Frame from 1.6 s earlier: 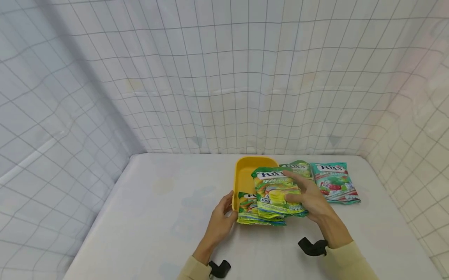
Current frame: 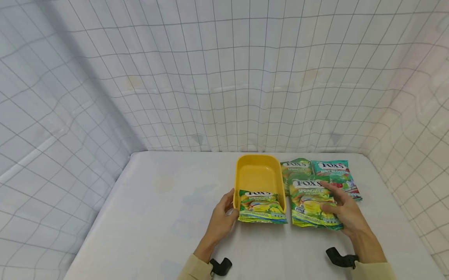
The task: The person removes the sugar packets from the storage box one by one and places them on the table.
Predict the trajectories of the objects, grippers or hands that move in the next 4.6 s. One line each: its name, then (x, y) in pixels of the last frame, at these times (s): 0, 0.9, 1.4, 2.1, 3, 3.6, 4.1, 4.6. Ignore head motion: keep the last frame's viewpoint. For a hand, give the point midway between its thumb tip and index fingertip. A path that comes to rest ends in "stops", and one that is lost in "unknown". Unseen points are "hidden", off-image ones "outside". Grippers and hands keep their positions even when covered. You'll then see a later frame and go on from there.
green and yellow Fox's candy packet: (314, 204) (307, 212) stops
right hand: (311, 191) (304, 202) (304, 202) (309, 199) (308, 190) (301, 185) (288, 181) (274, 179)

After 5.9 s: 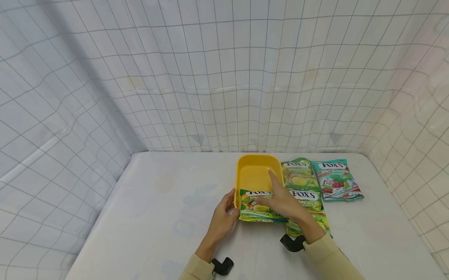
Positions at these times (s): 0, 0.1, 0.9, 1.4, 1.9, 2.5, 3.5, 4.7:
green and yellow Fox's candy packet: (261, 206) (261, 206) (261, 206) (261, 203) (260, 200) (261, 200) (268, 198) (302, 198)
right hand: (256, 183) (256, 183) (256, 184) (261, 185) (261, 186) (260, 187) (268, 185) (305, 187)

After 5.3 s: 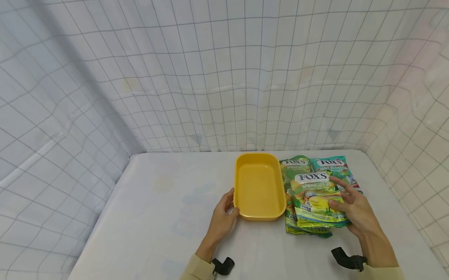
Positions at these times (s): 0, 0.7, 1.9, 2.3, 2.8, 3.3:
green and yellow Fox's candy packet: (318, 200) (338, 204) (353, 213) (352, 217) stops
right hand: (320, 187) (340, 192) (354, 202) (352, 204) (348, 203) (351, 206)

